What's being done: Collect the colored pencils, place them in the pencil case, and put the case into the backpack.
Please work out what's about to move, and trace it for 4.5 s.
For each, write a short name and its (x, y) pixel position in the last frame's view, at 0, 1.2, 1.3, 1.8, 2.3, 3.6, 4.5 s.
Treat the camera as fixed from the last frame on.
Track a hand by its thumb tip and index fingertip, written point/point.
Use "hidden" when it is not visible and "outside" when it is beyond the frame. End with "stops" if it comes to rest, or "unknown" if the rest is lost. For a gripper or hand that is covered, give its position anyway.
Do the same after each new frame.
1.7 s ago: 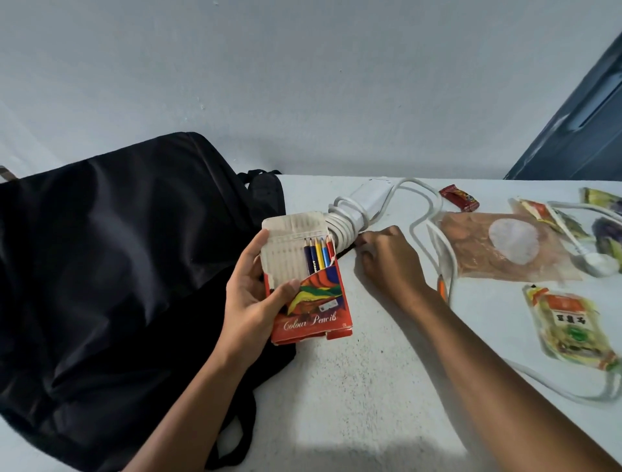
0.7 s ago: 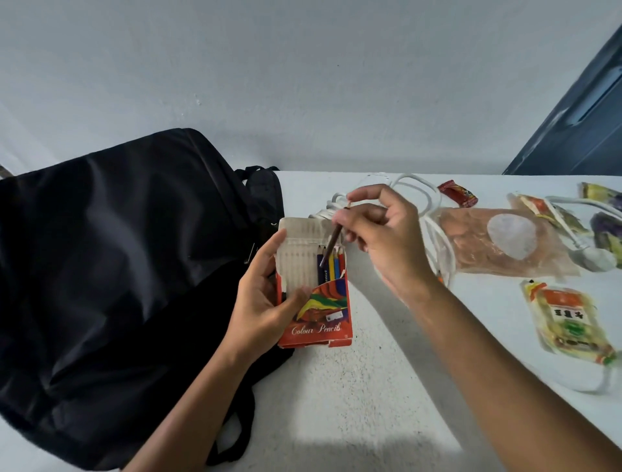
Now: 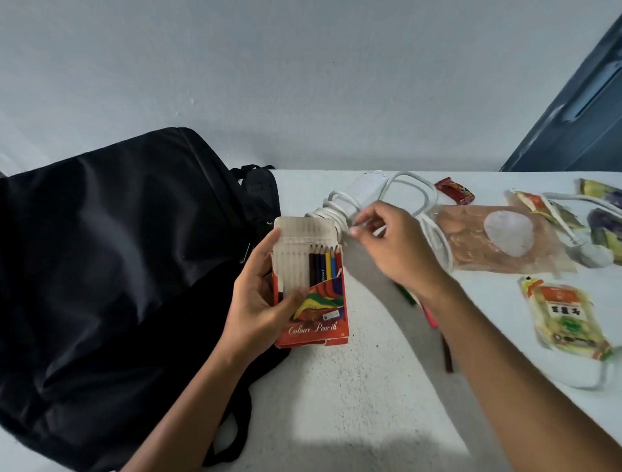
green pencil: (403, 292) (313, 239) (309, 255) (304, 267) (306, 268) (311, 271) (311, 271)
pink pencil: (428, 314) hidden hidden hidden (419, 307) (305, 273) (306, 275)
orange pencil: (436, 284) (436, 284) (436, 284) (436, 284) (436, 284) (436, 284) (424, 305)
right hand: (348, 230)/(352, 223) (314, 226)/(319, 206) (305, 237)/(309, 218) (345, 238)/(341, 222) (410, 275)/(397, 261) (380, 250)/(383, 246) (420, 264)/(411, 249)

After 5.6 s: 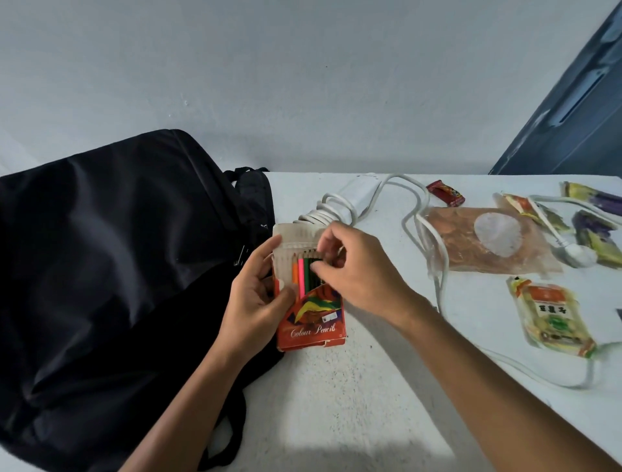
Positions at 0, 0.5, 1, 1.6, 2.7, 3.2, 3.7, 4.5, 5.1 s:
red colour pencil box: (309, 291) (311, 294) (313, 298) (312, 300) (313, 289) (318, 294) (317, 302) stops
green pencil: (307, 272) (308, 274) (311, 279) (311, 281) (307, 273) (313, 277) (315, 286) (314, 284) (314, 279)
pink pencil: (301, 276) (303, 278) (306, 280) (305, 283) (302, 275) (308, 279) (309, 288) (308, 282) (309, 280)
orange pencil: (295, 272) (300, 277) (303, 282) (300, 292) (298, 281) (305, 287) (306, 295) (304, 289) (306, 288)
reddish-brown pencil: hidden (437, 344) (400, 306) (299, 261) (290, 275) (296, 276) (298, 281) stops
left hand: (294, 287)/(284, 239) (296, 286)/(287, 240) (299, 289)/(291, 242) (276, 290)/(290, 244) (294, 291)/(277, 235) (301, 289)/(300, 253) (301, 290)/(305, 258) (310, 294)/(300, 259) (317, 292)/(304, 257)
right hand: (314, 262)/(320, 255) (423, 305)/(431, 296) (395, 277)/(393, 262) (310, 225)/(304, 220) (341, 269)/(341, 262) (345, 275)/(347, 274) (343, 285)/(348, 285) stops

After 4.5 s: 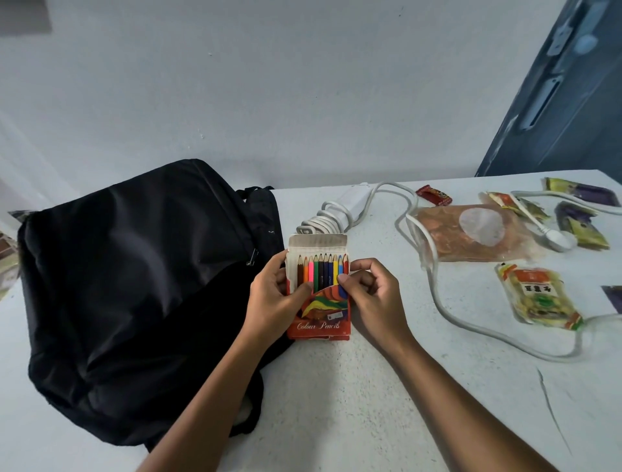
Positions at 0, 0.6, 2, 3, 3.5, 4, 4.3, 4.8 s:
left hand: (314, 283)/(303, 254) (319, 280)/(306, 251) (336, 275)/(304, 252) (322, 270)/(310, 259) (303, 276)/(313, 250) (314, 272)/(312, 251) (315, 272)/(313, 252) (323, 271)/(312, 255)

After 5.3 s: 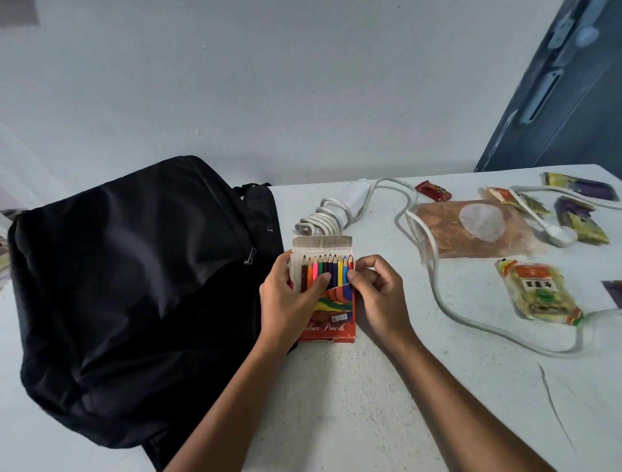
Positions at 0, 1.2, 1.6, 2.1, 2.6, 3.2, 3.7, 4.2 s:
red colour pencil box: (324, 291) (341, 328) (312, 402) (292, 310) (207, 361) (157, 221) (165, 224) (164, 234)
green pencil: (320, 268) (341, 310) hidden hidden hidden hidden hidden hidden
pink pencil: (315, 271) (335, 307) hidden hidden hidden hidden hidden hidden
orange pencil: (310, 274) (329, 305) hidden hidden hidden hidden hidden hidden
black backpack: (142, 297) (142, 297) (142, 297) (166, 299) (161, 305) (126, 275) (117, 264) (128, 272)
left hand: (330, 272)/(310, 255) (337, 288)/(349, 267) (301, 321)/(314, 291) (203, 368)/(191, 341) (58, 181)/(51, 201) outside/(4, 50) outside/(18, 56) (12, 41)/(34, 66)
right hand: (350, 270)/(352, 275) (394, 250)/(355, 291) (339, 379)/(312, 350) (317, 312)/(310, 287) (221, 339)/(198, 303) (178, 208)/(208, 198) (162, 204)/(201, 202) (182, 228)/(212, 220)

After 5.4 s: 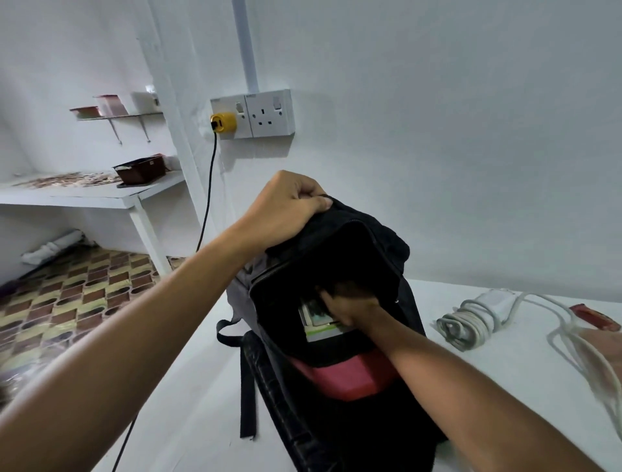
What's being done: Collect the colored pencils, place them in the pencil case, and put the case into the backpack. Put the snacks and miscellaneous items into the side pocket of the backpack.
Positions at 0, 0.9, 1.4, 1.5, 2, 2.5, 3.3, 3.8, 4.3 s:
black backpack: (335, 336) (357, 363) (355, 361) (347, 361) (334, 362) (342, 367) (395, 362) (430, 375) (443, 373)
white power strip with coiled cord: (478, 319) (478, 319) (478, 319) (478, 319) (478, 319) (478, 319) (521, 350) (579, 364) (574, 350)
left hand: (327, 201)/(328, 212) (357, 409)/(359, 420) (286, 370)/(256, 360) (288, 355)/(246, 353) (282, 337)/(258, 345) (286, 337)/(253, 332) (332, 318)/(330, 297) (373, 330)/(348, 295) (429, 364)/(436, 362)
right hand: (316, 290)/(329, 292) (419, 385)/(396, 354) (429, 361)/(421, 344) (422, 350)/(422, 332) (409, 314)/(416, 322) (427, 308)/(436, 311) (502, 337)/(491, 321) (547, 329)/(532, 328) outside

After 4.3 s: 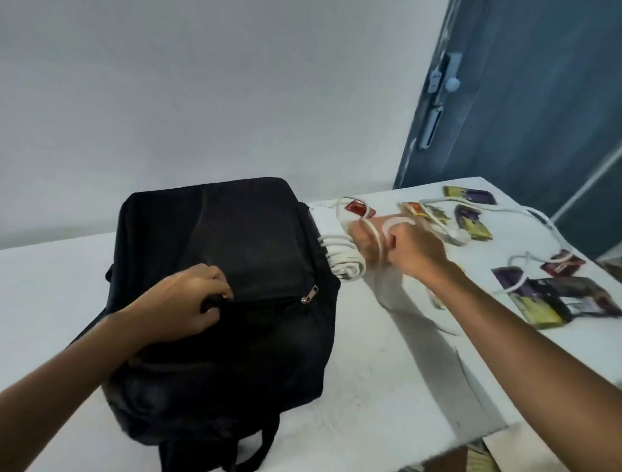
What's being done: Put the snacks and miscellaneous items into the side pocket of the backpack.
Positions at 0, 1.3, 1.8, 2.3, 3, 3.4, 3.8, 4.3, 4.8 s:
black backpack: (222, 316) (220, 332) (212, 320) (223, 302) (231, 297) (227, 304) (222, 317) (219, 310) (227, 300)
small red candy packet: (360, 208) (360, 208) (360, 208) (360, 208) (359, 205) (338, 160) hidden hidden hidden
yellow snack packet with orange top: (425, 213) (425, 213) (425, 213) (425, 213) (425, 213) (425, 213) (425, 213) (425, 213) (439, 212)
left hand: (215, 310)/(229, 302) (174, 224)/(231, 203) (174, 207)/(228, 192) (205, 210)/(240, 201) (209, 217)/(247, 204) (204, 220)/(246, 209) (186, 200)/(236, 188) (190, 205)/(232, 199) (226, 220)/(256, 216)
right hand: (393, 245)/(387, 243) (198, 241)/(196, 235) (217, 249)/(222, 239) (368, 179)/(361, 184) (363, 213)/(363, 208) (340, 173)/(341, 157) (209, 262)/(209, 258) (235, 277)/(203, 275) (414, 207)/(422, 208)

